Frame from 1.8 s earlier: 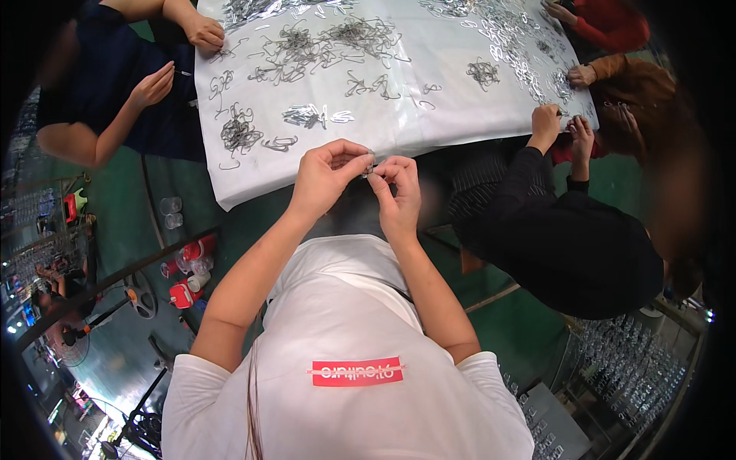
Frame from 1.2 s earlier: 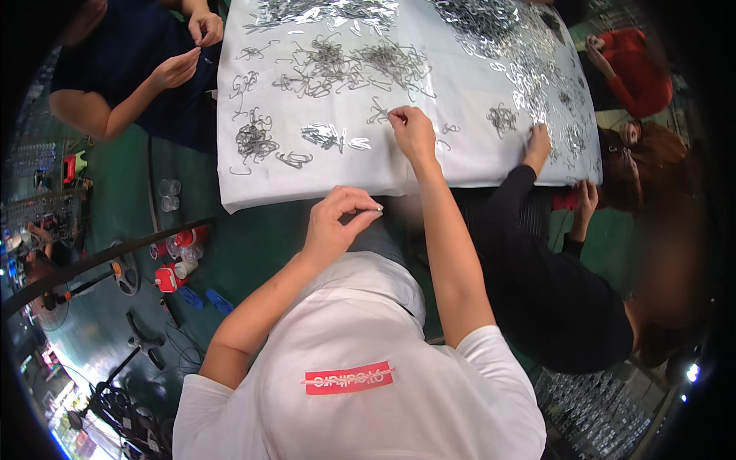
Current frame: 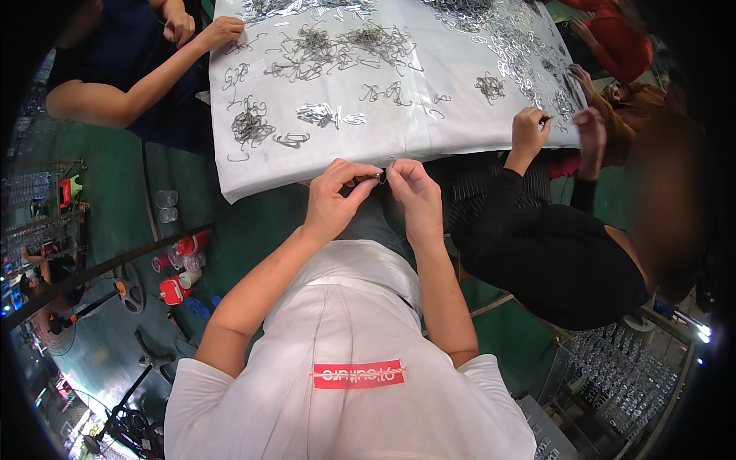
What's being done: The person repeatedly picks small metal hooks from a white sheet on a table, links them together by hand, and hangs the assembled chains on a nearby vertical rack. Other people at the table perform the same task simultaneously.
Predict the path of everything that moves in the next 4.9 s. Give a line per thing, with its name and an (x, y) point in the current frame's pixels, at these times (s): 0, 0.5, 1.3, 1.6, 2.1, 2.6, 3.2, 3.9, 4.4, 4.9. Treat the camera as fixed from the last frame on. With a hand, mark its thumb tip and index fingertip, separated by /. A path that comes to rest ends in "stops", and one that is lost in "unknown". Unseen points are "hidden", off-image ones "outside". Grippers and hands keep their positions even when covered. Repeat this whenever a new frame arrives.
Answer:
chain of metal hooks and clips: (381, 177) (382, 173) (382, 168) (377, 173) (374, 167) (372, 168) (370, 174) (374, 175) (378, 179) (395, 172)
flat silver clip: hidden (354, 122) (383, 146) (380, 161) hidden hidden hidden hidden hidden hidden
wire hook: hidden hidden hidden hidden hidden hidden (362, 95) (384, 162) (392, 170) hidden
left hand: (371, 184)/(376, 173) (352, 134)/(351, 125) (380, 146)/(381, 142) (376, 159)/(377, 156) (368, 173)/(371, 167) (368, 174)/(370, 166) (368, 180)/(368, 172) (362, 180)/(364, 170) (376, 183)/(381, 165) (358, 124)/(358, 117)
right hand: (389, 171)/(389, 169) (391, 179)/(395, 176) (387, 171)/(390, 167) (381, 175)/(384, 172) (405, 108)/(405, 106) (370, 91)/(374, 90) (368, 100)/(371, 97) (386, 167)/(383, 167) (390, 177)/(394, 175) (398, 178)/(404, 176)

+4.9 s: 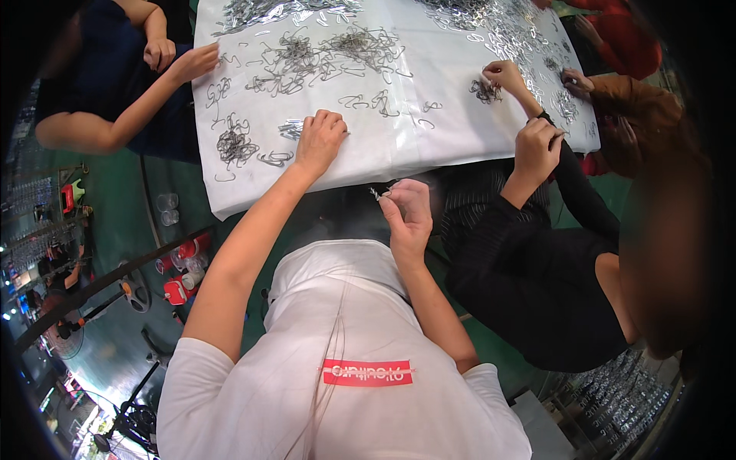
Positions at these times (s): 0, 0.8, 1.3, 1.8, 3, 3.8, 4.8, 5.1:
chain of metal hooks and clips: (377, 194) (357, 195) (352, 190) (349, 188) (351, 200) (367, 189) (353, 193) (351, 185)
flat silver clip: (344, 130) (359, 184) hidden hidden hidden hidden hidden hidden
wire hook: hidden hidden hidden (358, 98) (357, 191) hidden hidden hidden
flat silver clip: hidden (337, 129) (337, 129) (337, 129) (337, 129) (338, 127) (356, 184) hidden
left hand: (345, 136)/(344, 129) (355, 184)/(356, 176) (348, 196)/(348, 186) (345, 196)/(344, 186) (340, 202)/(338, 184) (336, 135)/(337, 125) (349, 185)/(354, 176) (343, 192)/(347, 184)
right hand: (380, 200)/(386, 198) (358, 198)/(364, 194) (374, 107)/(369, 103) (362, 97)/(363, 95) (357, 194)/(357, 192) (369, 197)/(370, 193) (353, 198)/(356, 192) (375, 174)/(376, 162)

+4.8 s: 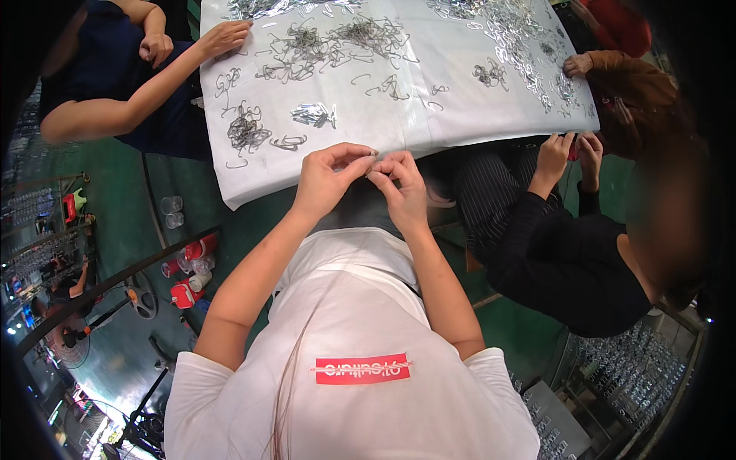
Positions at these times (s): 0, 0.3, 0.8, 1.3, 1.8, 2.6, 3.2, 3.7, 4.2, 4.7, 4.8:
wire hook: hidden hidden (376, 91) (372, 93) (372, 165) hidden hidden hidden hidden hidden hidden
flat silver clip: hidden hidden hidden hidden hidden hidden (334, 124) (360, 132) (375, 153) hidden hidden
left hand: (367, 161)/(371, 153) (361, 169)/(365, 161) (367, 180)/(369, 170) (365, 180)/(368, 169) (358, 173)/(363, 160) (339, 124)/(335, 112) (330, 130)/(331, 126) (359, 141)/(358, 135) (369, 157)/(371, 150) (363, 168)/(364, 158) (364, 167)/(365, 157)
right hand: (370, 175)/(373, 170) (390, 153)/(390, 142) (378, 89)/(379, 86) (366, 86)/(369, 88) (378, 163)/(378, 159) (366, 175)/(369, 172) (372, 168)/(376, 165) (372, 170)/(376, 167) (378, 167)/(382, 161) (395, 81)/(396, 79) (395, 84)/(397, 81)

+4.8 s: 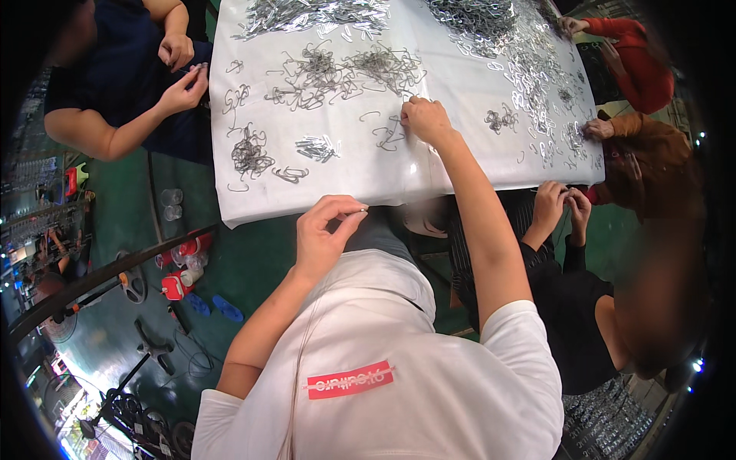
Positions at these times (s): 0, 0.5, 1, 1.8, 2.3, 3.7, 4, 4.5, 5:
chain of metal hooks and clips: (365, 209) (367, 213) (358, 220) (372, 228) (365, 232) (365, 203) (361, 206) (358, 228) (368, 223)
wire hook: hidden (411, 133) (404, 130) (378, 224) hidden hidden hidden hidden hidden
left hand: (361, 216)/(362, 207) (358, 219)/(363, 211) (354, 226)/(356, 217) (360, 232)/(364, 222) (346, 205)/(345, 191) (361, 197)/(365, 191) (355, 214)/(359, 204) (352, 240)/(358, 231) (368, 237)/(370, 225)
right hand: (405, 120)/(407, 116) (408, 135)/(410, 132) (406, 131)/(408, 129) (383, 223)/(381, 220) (375, 235)/(379, 234) (366, 209)/(370, 205) (368, 213)/(369, 201) (375, 135)/(372, 117) (385, 101)/(377, 94)

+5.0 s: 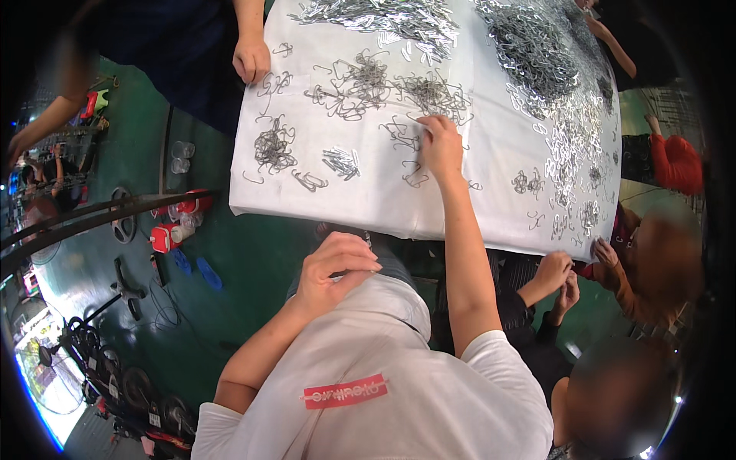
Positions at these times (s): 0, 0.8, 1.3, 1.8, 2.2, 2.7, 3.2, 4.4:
chain of metal hooks and clips: (375, 262) (364, 265) (359, 261) (383, 275) (377, 325) (301, 434) outside outside
wire hook: hidden (397, 111) (381, 133) (406, 237) (379, 330) (308, 442) outside hidden
left hand: (371, 273)/(376, 266) (361, 271)/(366, 263) (358, 269)/(362, 263) (373, 277)/(381, 272) (367, 315)/(381, 320) (315, 405)/(334, 423) outside outside
right hand: (424, 132)/(417, 122) (400, 113)/(395, 109) (375, 131)/(380, 132) (412, 239)/(409, 237) (388, 334)/(390, 329) (305, 439)/(306, 443) outside outside

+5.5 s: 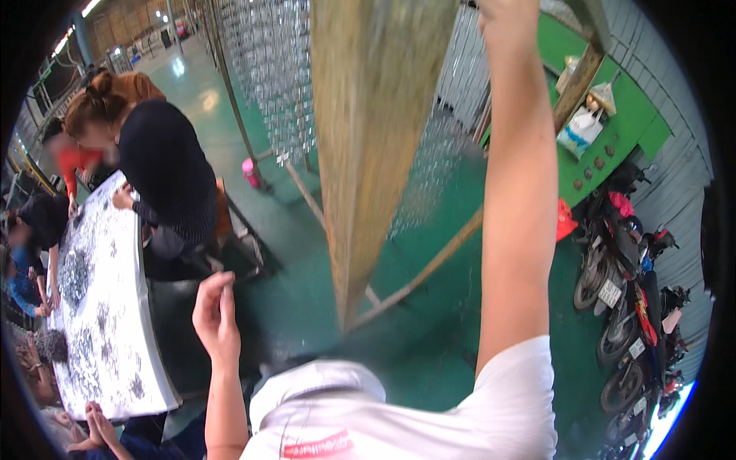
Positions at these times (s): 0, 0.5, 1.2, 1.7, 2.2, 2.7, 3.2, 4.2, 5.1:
short metal hook chain: hidden hidden (370, 255) (392, 281) (323, 353) (140, 289) (106, 309) (105, 325) (100, 347)
flat silver clip: hidden hidden hidden hidden hidden hidden (136, 347) (103, 332) (99, 347)
left hand: (225, 288)/(228, 279) (212, 279)/(214, 269) (208, 293)/(209, 282) (211, 286)/(215, 277) (170, 280)/(172, 272) (136, 347)/(134, 344) (137, 346)/(135, 346) (102, 333)/(104, 333) (102, 347)/(99, 348)
right hand: outside (426, 233)/(423, 235) (371, 261)/(372, 260) (395, 281)/(396, 279) (328, 348)/(329, 348) (142, 282)/(139, 280) (107, 303)/(104, 301) (107, 325)/(107, 321) (121, 337)/(122, 335)

